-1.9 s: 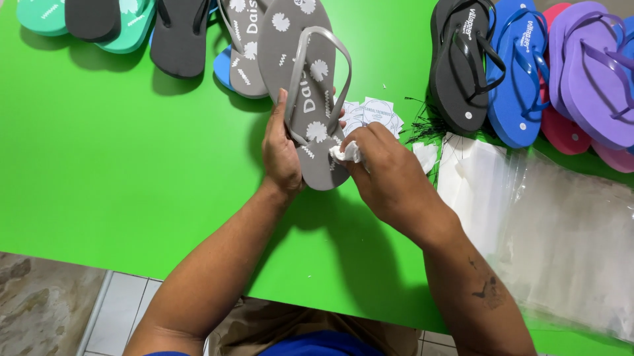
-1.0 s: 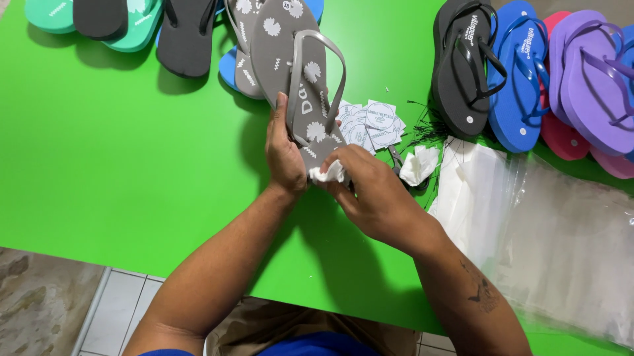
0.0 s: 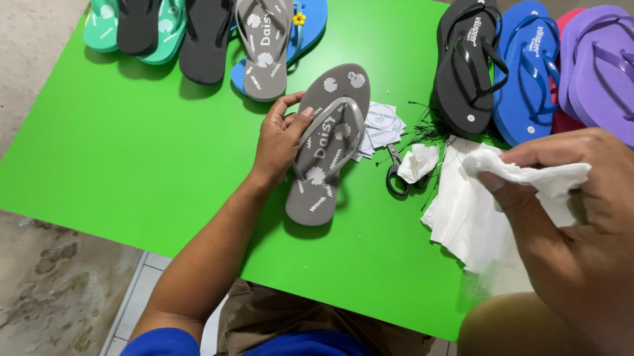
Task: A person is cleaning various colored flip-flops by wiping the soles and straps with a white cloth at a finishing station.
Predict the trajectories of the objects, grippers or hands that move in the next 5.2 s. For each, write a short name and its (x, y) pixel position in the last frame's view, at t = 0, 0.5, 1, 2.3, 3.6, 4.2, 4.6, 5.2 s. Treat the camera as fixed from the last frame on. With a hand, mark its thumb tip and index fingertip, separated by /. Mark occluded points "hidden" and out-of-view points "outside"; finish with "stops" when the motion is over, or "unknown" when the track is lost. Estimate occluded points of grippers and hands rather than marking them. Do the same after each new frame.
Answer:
gray Daisy flip-flop: (325, 141) (273, 159) stops
gray Daisy flip-flop: (265, 38) (265, 38) (267, 39) (368, 121) (378, 141) (352, 126) (339, 120) (352, 126)
small white wiping cloth: (525, 172) (558, 174) (559, 180) (559, 148) (432, 111) (412, 134) (380, 145) (400, 117)
left hand: (310, 110)/(308, 97) (252, 106)/(242, 90) (296, 76)/(241, 32) (378, 141)/(388, 123) (354, 124)/(400, 153) (330, 111)/(372, 115) (308, 105)/(366, 104) (325, 107)/(380, 123)
right hand: (489, 170)/(507, 166) (508, 168)/(540, 165) (516, 177)/(537, 172) (526, 133)/(534, 109) (413, 103)/(410, 98) (392, 129)/(397, 121) (367, 153)/(360, 138) (396, 115)/(388, 108)

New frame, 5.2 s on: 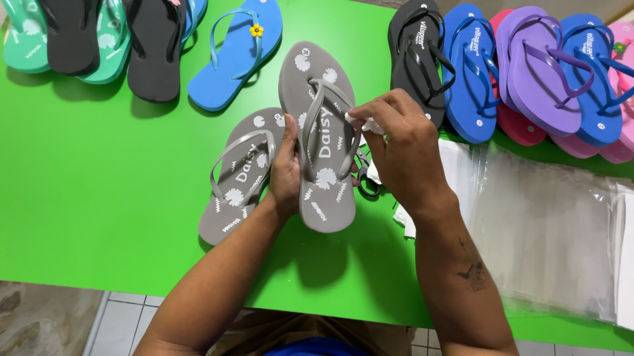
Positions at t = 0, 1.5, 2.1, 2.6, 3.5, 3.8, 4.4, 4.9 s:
gray Daisy flip-flop: (319, 134) (314, 128) (328, 129) (314, 127) (321, 131) (323, 135) (351, 156) (362, 169)
small white wiping cloth: (365, 123) (330, 161) (342, 129) (321, 155) (326, 137) (365, 119) (348, 160) (385, 99)
left hand: (290, 119)/(346, 130) (284, 117)/(321, 117) (304, 128)/(345, 134) (287, 110)/(333, 143) (299, 118)/(334, 122) (325, 129)/(345, 140) (367, 186)/(364, 176) (379, 201)/(376, 185)
right hand: (361, 121)/(352, 115) (317, 163)/(311, 153) (337, 128)/(324, 116) (315, 152)/(302, 145) (320, 148)/(319, 129) (360, 127)/(361, 112) (350, 167)/(343, 158) (379, 103)/(386, 98)

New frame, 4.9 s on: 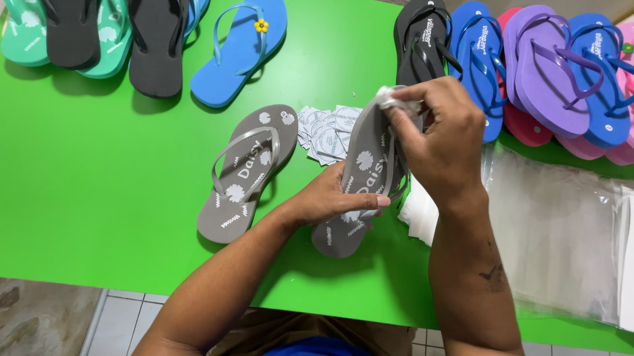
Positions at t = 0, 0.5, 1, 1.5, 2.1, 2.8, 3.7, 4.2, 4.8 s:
gray Daisy flip-flop: (369, 170) (361, 161) (367, 170) (365, 164) (344, 142) (337, 136) (329, 130) (317, 129) (334, 135)
small white wiping cloth: (394, 99) (366, 162) (396, 98) (405, 102) (408, 105) (347, 130) (375, 117) (372, 117) (344, 134)
left hand: (386, 202)/(382, 186) (379, 191)/(376, 175) (387, 203)/(382, 190) (384, 196)/(381, 184) (330, 130)/(369, 151) (328, 135)/(363, 137) (367, 168)/(360, 144) (316, 138)/(350, 133) (325, 142)/(350, 153)
right hand: (388, 103)/(396, 98) (362, 166)/(359, 160) (391, 103)/(398, 103) (394, 102)/(405, 104) (401, 107)/(409, 109) (339, 126)/(335, 118) (373, 120)/(375, 109) (367, 123)/(370, 115) (349, 135)/(342, 129)

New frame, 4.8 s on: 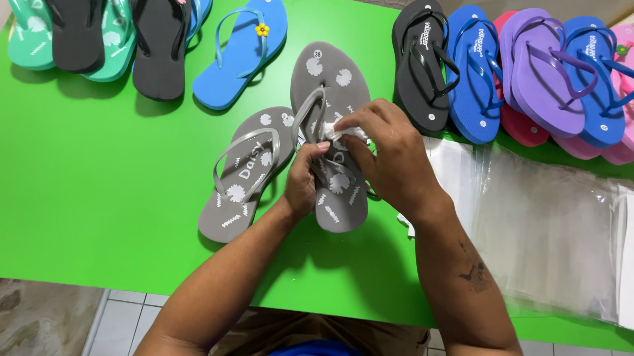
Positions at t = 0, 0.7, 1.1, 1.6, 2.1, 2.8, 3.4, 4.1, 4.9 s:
gray Daisy flip-flop: (333, 135) (349, 145) (353, 151) (348, 146) (343, 142) (350, 146) (348, 143) (340, 138) (327, 129)
small white wiping cloth: (343, 133) (390, 94) (389, 104) (384, 123) (362, 147) (384, 167) (369, 159) (377, 132) (374, 160)
left hand: (325, 142)/(349, 153) (352, 164)/(367, 161) (348, 164)/(372, 182) (341, 155)/(370, 171) (338, 152)/(364, 172) (346, 160)/(366, 174) (343, 157)/(365, 176) (333, 148)/(364, 161) (329, 133)/(357, 146)
right hand: (348, 134)/(341, 129) (384, 97)/(392, 92) (390, 103)/(389, 99) (375, 130)/(381, 119) (360, 153)/(357, 142) (379, 174)/(375, 168) (365, 164)/(360, 161) (370, 138)/(370, 129) (365, 170)/(365, 163)

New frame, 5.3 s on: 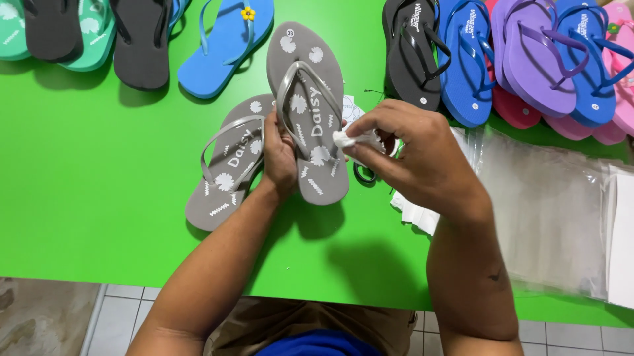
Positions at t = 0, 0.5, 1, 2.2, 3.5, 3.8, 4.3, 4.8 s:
gray Daisy flip-flop: (309, 112) (320, 109) (302, 96) (328, 106) (332, 115) (301, 100) (267, 91) (282, 93)
small white wiping cloth: (355, 140) (321, 123) (319, 167) (352, 162) (377, 142) (357, 157) (332, 201) (338, 186)
left hand: (278, 107)/(321, 99) (295, 117)/(323, 114) (271, 97)/(312, 103) (301, 102)/(344, 105) (344, 128)/(335, 130) (321, 102)/(319, 106) (274, 93)/(299, 91) (294, 101)/(304, 102)
right hand: (344, 150)/(350, 138) (325, 132)/(322, 122) (324, 175)/(321, 167) (348, 164)/(349, 159) (373, 147)/(379, 141) (353, 160)/(357, 152) (328, 201)/(333, 197) (337, 184)/(345, 182)

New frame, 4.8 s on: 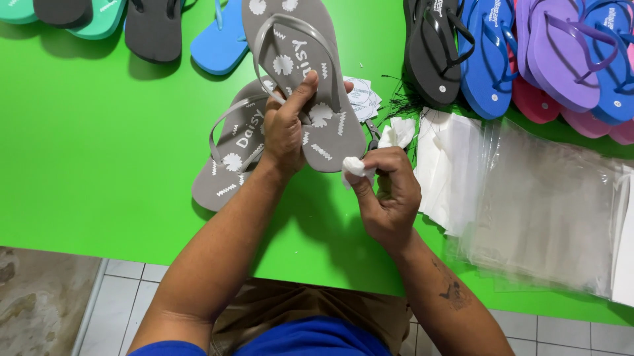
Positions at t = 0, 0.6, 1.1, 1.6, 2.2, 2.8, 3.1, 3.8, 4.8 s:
gray Daisy flip-flop: (302, 69) (376, 126) (384, 163) (380, 168) (362, 110) (337, 95) (352, 107) (368, 124) (377, 139)
small white wiping cloth: (356, 169) (426, 133) (484, 116) (483, 113) (396, 142) (366, 186) (441, 90) (436, 72) (447, 59)
left hand: (315, 78)/(323, 81) (381, 139)/(375, 76) (379, 181)/(401, 122) (378, 184)/(402, 132) (369, 123)/(359, 63) (349, 107)/(326, 55) (331, 80)/(370, 84) (377, 126)/(388, 99) (380, 118)/(388, 94)
right hand: (354, 167)/(363, 165) (425, 138)/(433, 136) (489, 122)/(485, 115) (483, 118)/(484, 111) (395, 145)/(401, 140) (368, 188)/(365, 179) (443, 91)/(448, 81) (431, 66)/(430, 65) (443, 57)/(440, 51)

